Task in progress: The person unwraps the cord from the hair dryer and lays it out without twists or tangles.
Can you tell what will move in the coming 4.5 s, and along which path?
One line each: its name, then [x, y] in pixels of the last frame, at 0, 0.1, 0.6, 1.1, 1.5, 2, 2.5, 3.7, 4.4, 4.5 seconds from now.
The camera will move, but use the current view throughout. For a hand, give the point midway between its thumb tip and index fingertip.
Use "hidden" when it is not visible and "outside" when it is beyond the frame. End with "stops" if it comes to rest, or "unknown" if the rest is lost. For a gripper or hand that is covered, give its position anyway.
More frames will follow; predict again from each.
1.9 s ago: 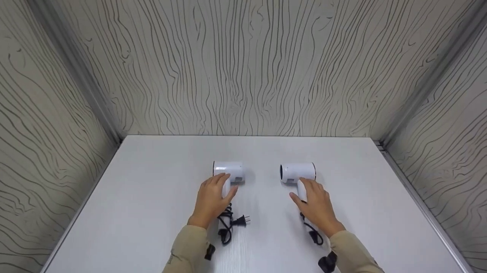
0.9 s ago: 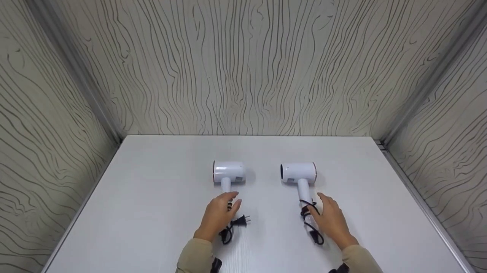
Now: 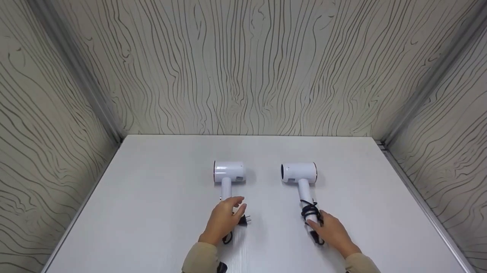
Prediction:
left hand: [251, 209] [252, 210] [256, 213] [258, 215] [259, 215] [259, 215] [260, 215] [262, 212] [266, 210] [266, 209]

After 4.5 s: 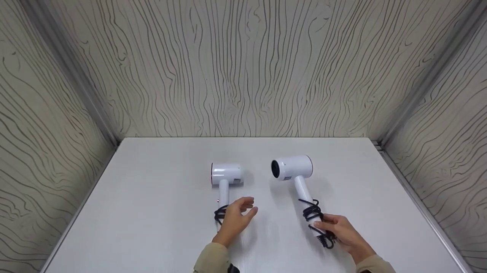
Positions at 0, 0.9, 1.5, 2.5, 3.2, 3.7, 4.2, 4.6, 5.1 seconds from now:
white hair dryer with black cord: [300, 183] [290, 188] [286, 192] [279, 199] [277, 202] [275, 202] [274, 200] stops
left hand: [263, 211] [262, 199] [259, 192] [260, 197] [257, 200] [255, 201] stops
right hand: [320, 225] [316, 232] [315, 234] [314, 236] [312, 240] [312, 241] [316, 235] [320, 235] [323, 234]

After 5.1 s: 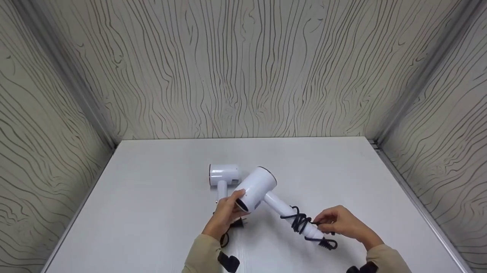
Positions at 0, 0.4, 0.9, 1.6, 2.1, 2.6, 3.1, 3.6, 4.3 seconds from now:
white hair dryer with black cord: [270, 198] [271, 197] [273, 199] [263, 189] [255, 183] [248, 179] [249, 182] [252, 191] [260, 200]
left hand: [250, 199] [250, 200] [252, 201] [245, 196] [237, 193] [230, 191] [233, 193] [237, 197] [240, 200]
right hand: [321, 232] [322, 225] [321, 224] [314, 228] [308, 237] [312, 238] [323, 227] [335, 207] [352, 190]

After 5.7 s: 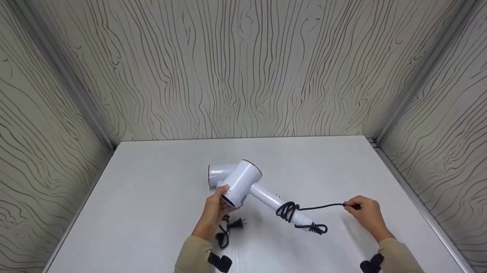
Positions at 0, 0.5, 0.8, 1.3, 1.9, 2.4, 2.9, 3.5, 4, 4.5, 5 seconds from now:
white hair dryer with black cord: [257, 191] [250, 180] [247, 176] [244, 174] [245, 174] [247, 175] stops
left hand: [236, 194] [229, 189] [226, 187] [224, 186] [226, 185] [228, 186] [231, 188] stops
right hand: [351, 213] [346, 222] [342, 228] [342, 234] [342, 233] [341, 233] [340, 232] [336, 229] [327, 225] [315, 223] [308, 221]

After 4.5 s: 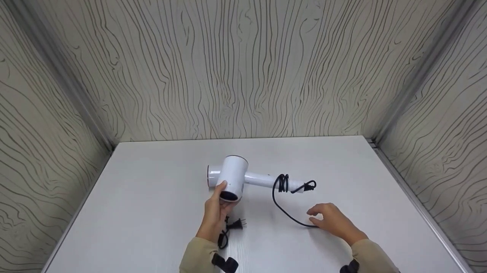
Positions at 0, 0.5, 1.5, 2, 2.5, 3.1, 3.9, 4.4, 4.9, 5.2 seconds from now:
left hand: [232, 192] [232, 192] [233, 192] [233, 193] [232, 194] [229, 196] [228, 196] [229, 191] [223, 189] [222, 189]
right hand: [314, 224] [307, 223] [290, 223] [292, 223] [298, 219] [311, 211] [319, 203] [315, 212] [313, 224] [312, 228]

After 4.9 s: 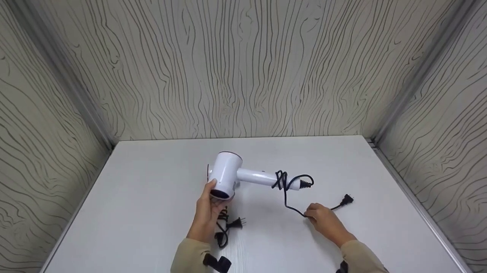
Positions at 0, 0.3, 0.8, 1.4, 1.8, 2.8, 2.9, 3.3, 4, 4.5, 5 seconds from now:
right hand: [312, 223] [312, 227] [313, 229] [312, 229] [313, 228] [301, 219] [299, 217] [294, 216] [296, 216] [302, 212] [309, 207]

